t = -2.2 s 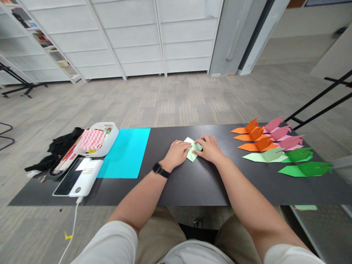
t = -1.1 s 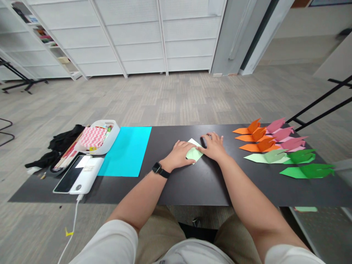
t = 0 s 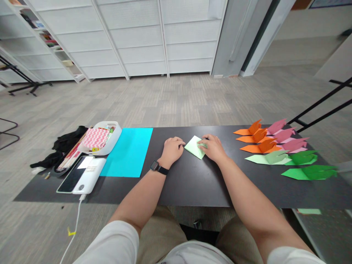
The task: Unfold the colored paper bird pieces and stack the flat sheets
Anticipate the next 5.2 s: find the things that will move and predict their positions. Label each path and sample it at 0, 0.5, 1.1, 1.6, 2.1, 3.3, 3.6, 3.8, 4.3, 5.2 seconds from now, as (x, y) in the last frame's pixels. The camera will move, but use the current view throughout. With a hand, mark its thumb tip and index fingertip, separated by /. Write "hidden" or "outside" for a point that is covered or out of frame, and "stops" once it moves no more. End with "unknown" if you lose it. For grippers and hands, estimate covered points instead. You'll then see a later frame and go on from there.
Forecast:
light green folded paper: (195, 147) (196, 148) (194, 153) (192, 155) (192, 155) (193, 153) (193, 153) (193, 154) (193, 156) (194, 157)
left hand: (182, 145)/(186, 145) (186, 147)/(189, 146) (189, 149)/(188, 149) (188, 150)/(187, 149) (188, 149)/(186, 148) (190, 163)/(189, 147) (188, 153)/(188, 148) (187, 149)/(187, 148) stops
right hand: (200, 146)/(197, 144) (201, 146)/(197, 144) (198, 152)/(194, 150) (197, 153)/(194, 152) (197, 153)/(192, 151) (199, 151)/(194, 149) (198, 152)/(193, 150) (198, 152)/(192, 151) (197, 153)/(192, 147) (197, 150)/(193, 146)

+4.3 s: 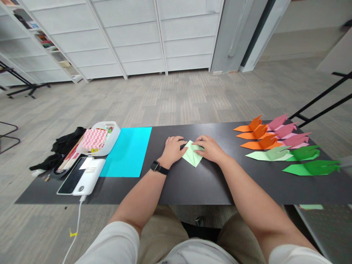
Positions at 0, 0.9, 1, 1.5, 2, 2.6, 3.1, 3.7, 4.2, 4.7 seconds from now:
left hand: (187, 148)/(187, 144) (188, 148)/(191, 143) (188, 148)/(191, 145) (186, 148)/(190, 149) (190, 149)/(192, 149) (191, 150)/(192, 149) (191, 150)/(191, 149) (181, 146)/(182, 146) (189, 152)/(186, 151) (188, 152)/(190, 146)

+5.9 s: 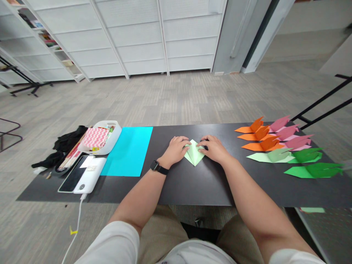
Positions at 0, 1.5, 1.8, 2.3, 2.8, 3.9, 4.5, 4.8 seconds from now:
light green folded paper: (194, 153) (195, 150) (195, 150) (196, 150) (195, 151) (201, 153) (200, 150) (198, 145)
left hand: (188, 147)/(191, 145) (191, 156)/(192, 153) (190, 154)/(192, 154) (190, 147)/(191, 149) (191, 148)/(190, 143) (192, 147)/(194, 136) (186, 148)/(190, 146) (189, 149)/(188, 148)
right hand: (200, 150)/(197, 147) (201, 153)/(197, 149) (201, 151)/(197, 149) (202, 144)/(198, 148) (202, 146)/(198, 147) (202, 145)/(198, 138) (205, 138)/(204, 129) (203, 143)/(201, 140)

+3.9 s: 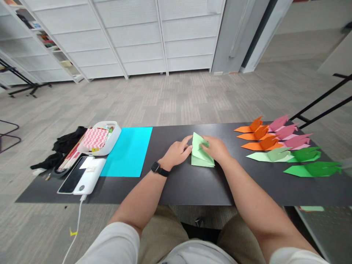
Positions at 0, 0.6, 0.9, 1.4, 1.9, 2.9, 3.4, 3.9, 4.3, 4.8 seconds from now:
light green folded paper: (200, 153) (200, 150) (198, 145) (197, 143) (196, 143) (193, 144) (193, 144) (194, 143) (197, 142) (198, 143)
left hand: (191, 147)/(194, 136) (186, 148)/(190, 146) (188, 149)/(187, 148) (190, 151)/(189, 150) (191, 148)/(190, 148) (190, 145)/(189, 144) (185, 145)/(183, 145) (193, 149)/(192, 148) stops
right hand: (202, 145)/(198, 138) (204, 138)/(204, 129) (203, 143)/(201, 140) (204, 145)/(203, 144) (198, 152)/(199, 150) (196, 153)/(194, 151) (196, 148)/(197, 146) (196, 147)/(197, 140) (196, 146)/(209, 125) (206, 141)/(225, 124)

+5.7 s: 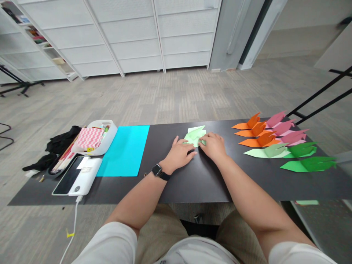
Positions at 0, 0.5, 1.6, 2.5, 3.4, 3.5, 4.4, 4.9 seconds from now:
light green folded paper: (195, 136) (191, 139) (190, 139) (189, 139) (193, 143) (193, 143) (190, 145) (189, 146)
left hand: (197, 153)/(197, 151) (180, 141)/(185, 140) (188, 151)/(194, 150) (189, 150)/(194, 149) (190, 149)/(192, 149) (190, 150)/(193, 150) (190, 150)/(188, 149) (191, 151)/(189, 148)
right hand: (200, 143)/(199, 140) (199, 141)/(197, 140) (195, 150)/(196, 143) (193, 148)/(194, 142) (204, 142)/(195, 140) (202, 141)/(195, 141) (195, 146)/(191, 142) (193, 148)/(190, 138)

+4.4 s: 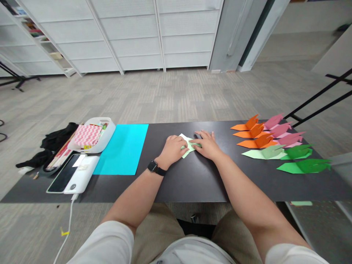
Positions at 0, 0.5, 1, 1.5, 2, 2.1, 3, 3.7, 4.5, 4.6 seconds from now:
left hand: (188, 149)/(187, 149) (190, 151)/(187, 147) (190, 153)/(188, 147) (190, 153)/(188, 147) (188, 149)/(188, 148) (187, 149)/(188, 148) (188, 150)/(187, 150) (187, 148)/(186, 145) (180, 148)/(182, 143) (178, 147)/(180, 143)
right hand: (194, 146)/(189, 142) (191, 148)/(189, 138) (191, 149)/(191, 137) (200, 145)/(203, 133) (210, 138)/(210, 130) (208, 138)/(207, 133) (205, 143)/(205, 138) (192, 148)/(191, 142) stops

